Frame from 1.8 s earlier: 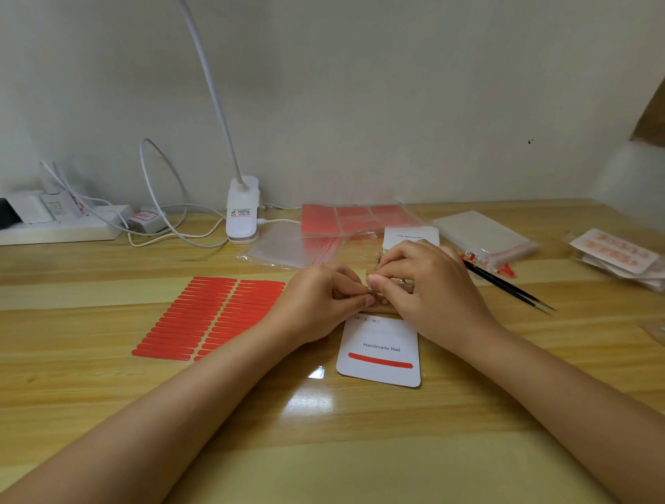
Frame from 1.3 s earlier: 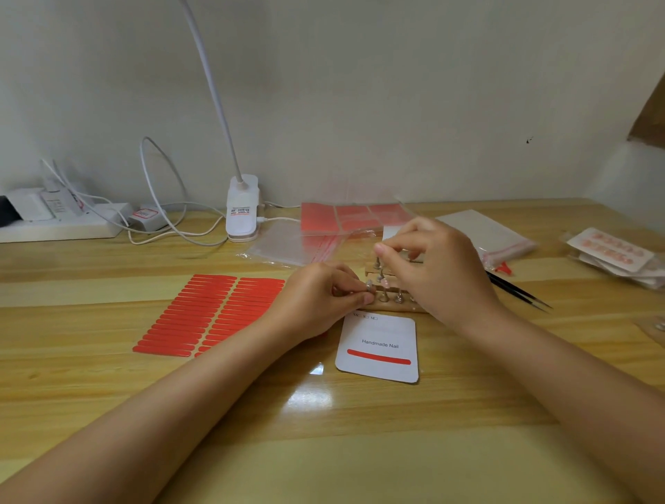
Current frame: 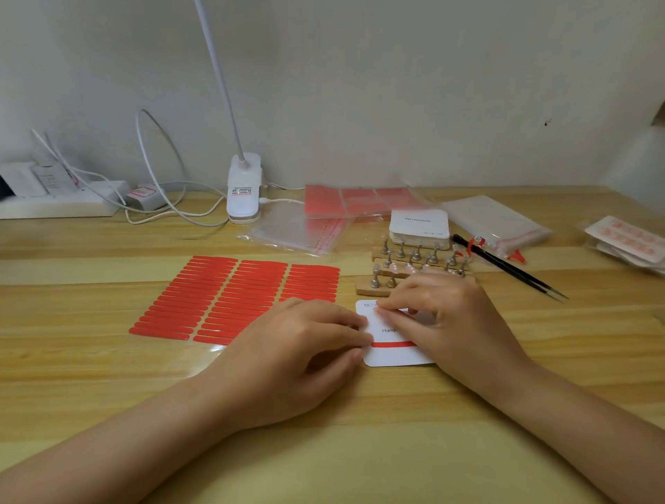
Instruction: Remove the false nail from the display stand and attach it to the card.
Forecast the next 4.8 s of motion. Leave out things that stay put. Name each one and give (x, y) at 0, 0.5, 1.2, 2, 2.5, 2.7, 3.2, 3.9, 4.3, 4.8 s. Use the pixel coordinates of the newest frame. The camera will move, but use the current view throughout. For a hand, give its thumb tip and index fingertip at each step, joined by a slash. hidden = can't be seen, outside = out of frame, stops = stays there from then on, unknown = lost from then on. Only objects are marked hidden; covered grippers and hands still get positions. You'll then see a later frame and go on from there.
left hand: (364, 351)/(377, 345) (364, 347)/(379, 342) (366, 348)/(381, 343) (363, 344)/(378, 342) (369, 302)/(371, 313) (356, 265)/(368, 261) (402, 282)/(400, 265) (396, 281)/(396, 281) (401, 280)/(400, 278) (401, 279)/(395, 282)
right hand: (379, 314)/(376, 310) (374, 320)/(370, 321) (379, 317)/(376, 331) (387, 312)/(387, 337) (381, 309)/(382, 330) (382, 320)/(374, 320) (372, 320)/(372, 325) (381, 308)/(376, 307) (398, 280)/(395, 263) (393, 279)/(388, 267)

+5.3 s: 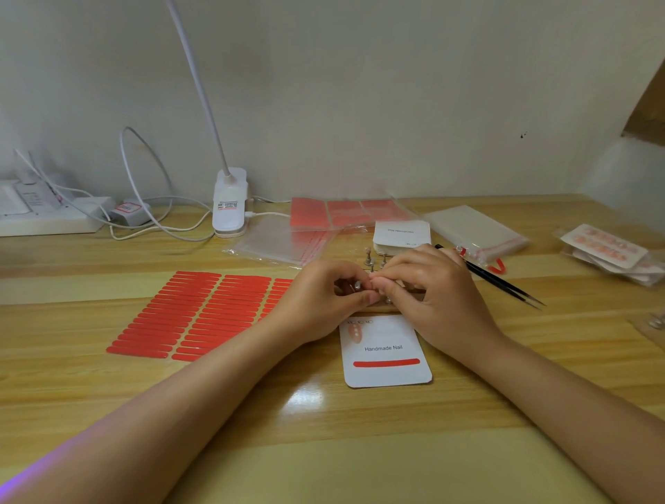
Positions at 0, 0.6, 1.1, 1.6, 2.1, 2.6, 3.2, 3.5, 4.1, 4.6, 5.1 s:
pink false nail: (373, 284) (379, 278) (380, 279) (381, 281) (385, 279) (384, 277) (378, 275) (376, 272) (379, 245) (388, 255) (387, 269)
left hand: (380, 292)/(378, 294) (381, 292)/(378, 295) (381, 293)/(378, 295) (381, 294)/(377, 295) (381, 293)/(379, 296) (382, 294)/(377, 297) (382, 292)/(376, 295) (380, 291)/(374, 294) (382, 290)/(376, 294) (378, 270)/(374, 259) (383, 270)/(385, 274)
right hand: (373, 279)/(366, 280) (378, 270)/(374, 275) (383, 267)/(378, 273) (384, 266)/(379, 271) (387, 263)/(385, 270) (378, 266)/(381, 273) (369, 264)/(376, 267) (369, 262)/(377, 266) (377, 236)/(381, 250) (386, 250)/(383, 256) (383, 264)/(379, 274)

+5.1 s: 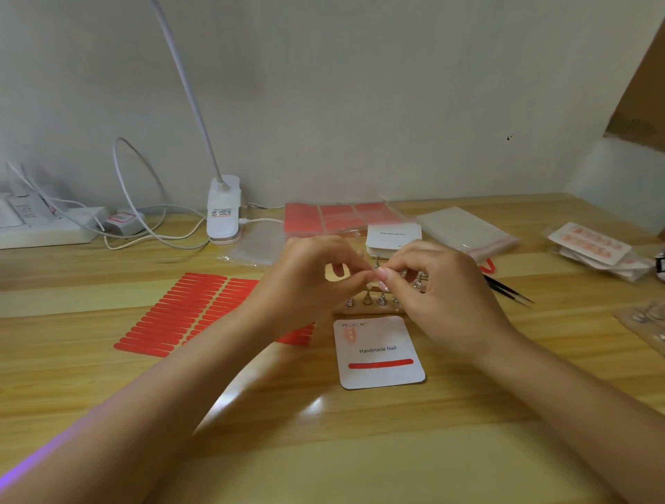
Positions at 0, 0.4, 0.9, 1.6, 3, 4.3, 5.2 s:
white Handmade Nail card with red strip: (378, 351) (378, 351) (378, 351) (378, 351) (378, 351) (378, 351) (376, 336)
pink false nail: (378, 272) (377, 265) (378, 264) (375, 270) (364, 285) (374, 281) (368, 318)
left hand: (375, 274)/(377, 277) (379, 264)/(376, 280) (378, 258)/(372, 273) (380, 266)/(376, 272) (356, 279)/(362, 286) (356, 342)/(357, 319) (355, 331)/(350, 300)
right hand: (375, 268)/(371, 277) (379, 262)/(380, 271) (375, 260)/(368, 276) (371, 265)/(368, 276) (367, 281)/(370, 287) (373, 288)/(364, 272) (368, 326)/(365, 303)

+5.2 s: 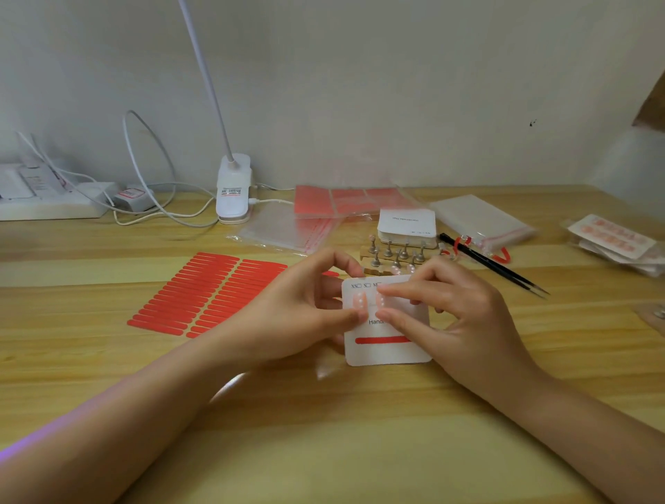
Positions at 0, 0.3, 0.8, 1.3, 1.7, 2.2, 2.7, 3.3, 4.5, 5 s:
white Handmade Nail card with red strip: (387, 320) (387, 321) (385, 325) (382, 328) (384, 326) (381, 327) (381, 330) (376, 331) (396, 355) (396, 355)
pink false nail: (380, 300) (378, 300) (374, 306) (372, 307) (378, 338) stops
left hand: (365, 314)/(362, 282) (369, 315)/(386, 279) (378, 304)/(388, 290) (377, 307)/(386, 291) (375, 306)/(382, 291) (372, 307)/(379, 291) (374, 305)/(381, 294) (380, 297)/(380, 288) (405, 283)/(400, 256) (405, 283)/(398, 260)
right hand: (380, 309)/(377, 285) (377, 308)/(373, 288) (373, 312)/(369, 290) (375, 312)/(367, 294) (410, 271)/(397, 263) (401, 278)/(400, 298) (403, 279)/(404, 307) (399, 284)/(399, 310) (402, 279)/(393, 267) (400, 262)/(396, 261)

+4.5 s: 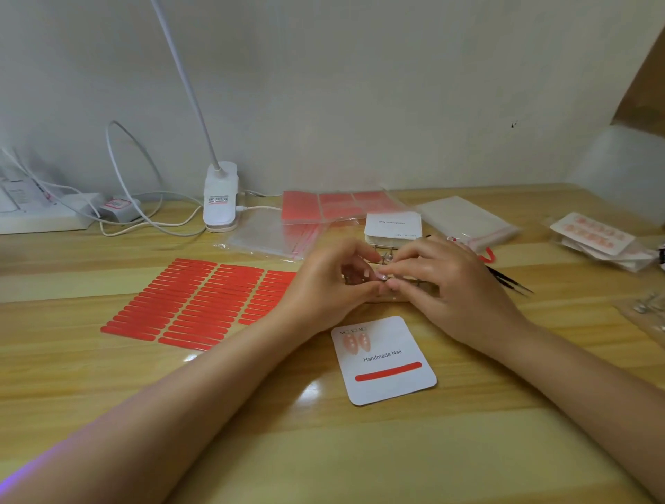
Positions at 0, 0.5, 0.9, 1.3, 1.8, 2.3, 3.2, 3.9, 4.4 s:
pink false nail: (382, 276) (381, 272) (400, 255) (395, 258) (376, 330) (373, 336) (378, 341) stops
left hand: (390, 287)/(384, 259) (390, 286)/(382, 264) (391, 291)/(387, 259) (359, 331)/(362, 323) (361, 360)/(370, 347) (366, 359)/(372, 345) (365, 359)/(370, 344) (360, 361)/(369, 340) (362, 359)/(369, 334)
right hand: (386, 282)/(377, 271) (385, 266)/(381, 265) (405, 250)/(400, 243) (399, 261)/(392, 245) (383, 333)/(372, 325) (379, 343)/(372, 338) (387, 326)/(389, 351) (390, 324)/(380, 344) (388, 326)/(387, 353)

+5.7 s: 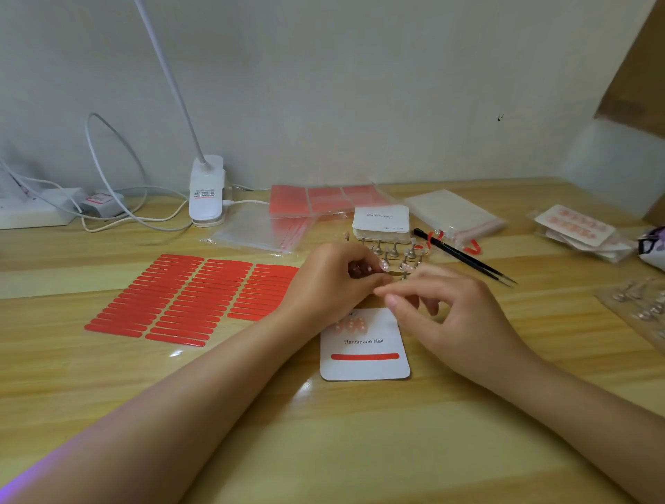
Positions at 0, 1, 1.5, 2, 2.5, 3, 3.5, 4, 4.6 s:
pink false nail: (384, 265) (385, 265) (390, 260) (390, 259) (393, 258) (392, 258) (418, 235) (402, 245) (396, 250)
left hand: (388, 276)/(383, 273) (390, 272)/(386, 270) (391, 274)/(386, 273) (391, 277)/(385, 278) (392, 277)/(385, 278) (390, 276)/(384, 277) (391, 275)/(385, 275) (404, 246)/(402, 250) (397, 247)/(400, 264)
right hand: (385, 299)/(370, 293) (388, 265)/(382, 257) (396, 255)/(388, 252) (391, 252)/(384, 254) (395, 249)/(388, 250) (388, 255)/(392, 261) (419, 229)/(417, 234) (401, 240)/(395, 245) (396, 248)/(399, 258)

